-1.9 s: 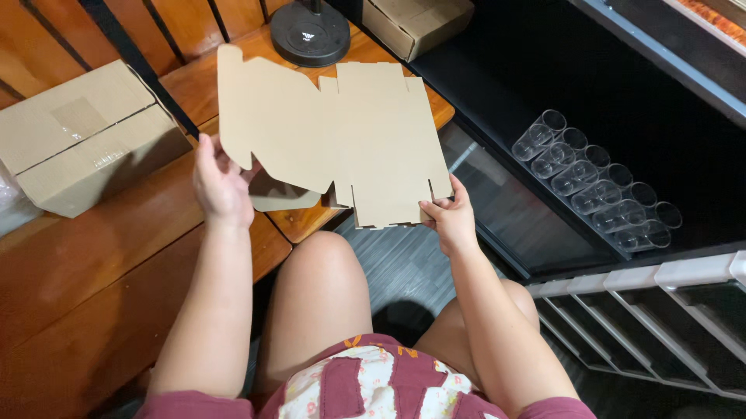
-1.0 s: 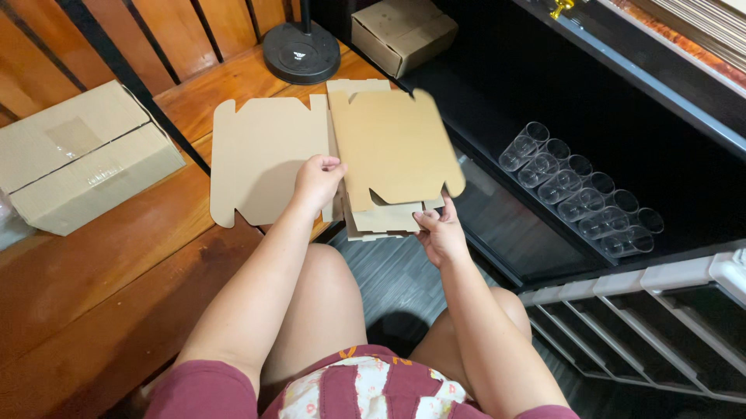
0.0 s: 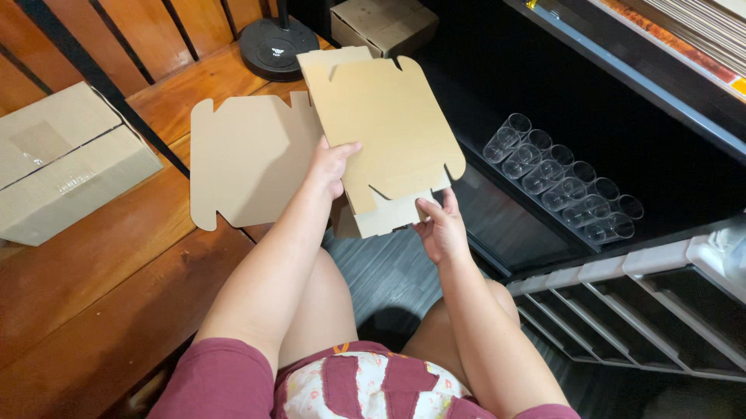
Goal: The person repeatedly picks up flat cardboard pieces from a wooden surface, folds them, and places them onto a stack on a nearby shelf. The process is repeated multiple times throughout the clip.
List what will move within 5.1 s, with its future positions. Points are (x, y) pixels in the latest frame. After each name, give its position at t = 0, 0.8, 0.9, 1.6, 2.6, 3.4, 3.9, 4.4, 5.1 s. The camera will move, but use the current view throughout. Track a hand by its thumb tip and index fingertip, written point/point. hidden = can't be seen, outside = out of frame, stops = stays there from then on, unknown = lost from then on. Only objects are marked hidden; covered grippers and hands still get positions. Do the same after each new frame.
flat die-cut cardboard box blank: (379, 137) (339, 111) (339, 110) (367, 78) outside outside outside outside outside
left hand: (362, 143)/(346, 131) (314, 122)/(295, 123) (297, 119)/(282, 119) (242, 121)/(253, 114) outside outside outside outside (273, 165)/(248, 151)
right hand: (419, 201)/(439, 179) (397, 191)/(410, 188) (400, 190)/(413, 185) (480, 168)/(504, 147) outside outside outside outside (492, 178)/(492, 171)

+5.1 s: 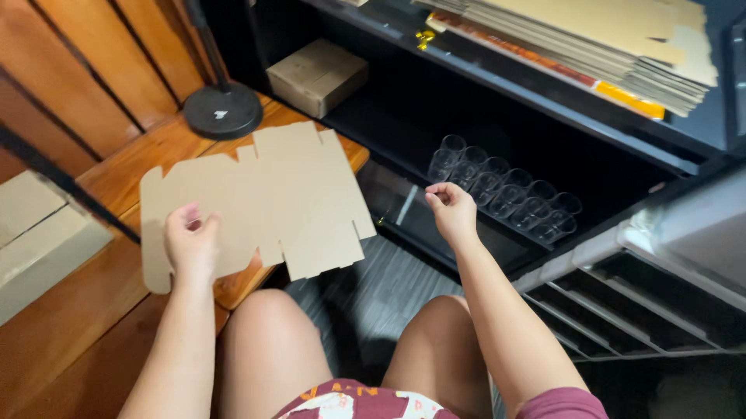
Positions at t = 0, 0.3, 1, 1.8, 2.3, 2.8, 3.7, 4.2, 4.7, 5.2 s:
flat die-cut cardboard box blank: (262, 207) (262, 207) (209, 216) (194, 221) (198, 224) (190, 224) (214, 208) (228, 197) (263, 191) (263, 193)
left hand: (220, 216)/(195, 206) (167, 267)/(128, 260) (173, 286)/(151, 273) (158, 278)/(137, 269) (154, 262)/(132, 268) (153, 262)/(127, 248) (231, 242)/(221, 234) (274, 237)/(272, 226) (319, 232)/(311, 223) (272, 221)/(248, 210)
right hand: (429, 196)/(429, 190) (395, 230)/(391, 224) (366, 233)/(373, 221) (359, 240)/(367, 226) (363, 242)/(371, 228) (362, 237)/(376, 221) (334, 201)/(338, 182) (323, 235)/(307, 229) (347, 231)/(350, 218) (344, 243)/(355, 220)

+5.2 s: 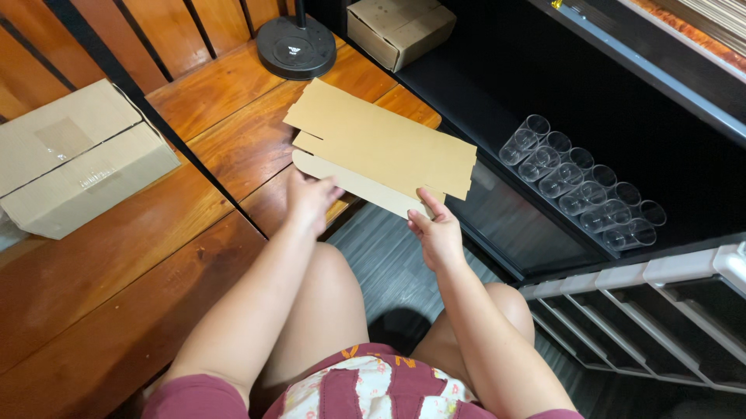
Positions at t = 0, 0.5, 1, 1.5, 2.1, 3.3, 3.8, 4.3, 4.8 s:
flat die-cut cardboard box blank: (380, 148) (376, 153) (372, 142) (460, 47) outside outside outside outside outside
left hand: (338, 175)/(313, 158) (320, 186)/(308, 164) (305, 185)/(294, 159) (339, 138)/(323, 85) outside outside outside outside outside
right hand: (408, 210)/(422, 188) (415, 209)/(428, 188) (419, 207)/(431, 177) (534, 190)/(557, 141) outside outside outside outside outside

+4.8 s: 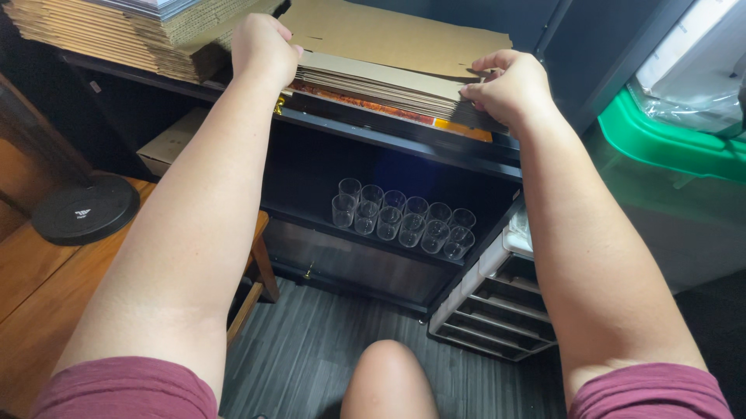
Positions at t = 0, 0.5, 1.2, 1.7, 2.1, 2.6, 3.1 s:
left hand: (297, 47)/(291, 42) (263, 139)/(245, 120) (234, 339)/(236, 333) (261, 134)/(250, 122) (265, 80)/(247, 65) (259, 77)/(249, 65) (262, 72)/(257, 64)
right hand: (461, 93)/(469, 70) (430, 157)/(442, 129) (342, 328)/(341, 316) (505, 154)/(531, 134) (518, 129)/(526, 120) (501, 127)/(514, 120) (504, 131)/(518, 119)

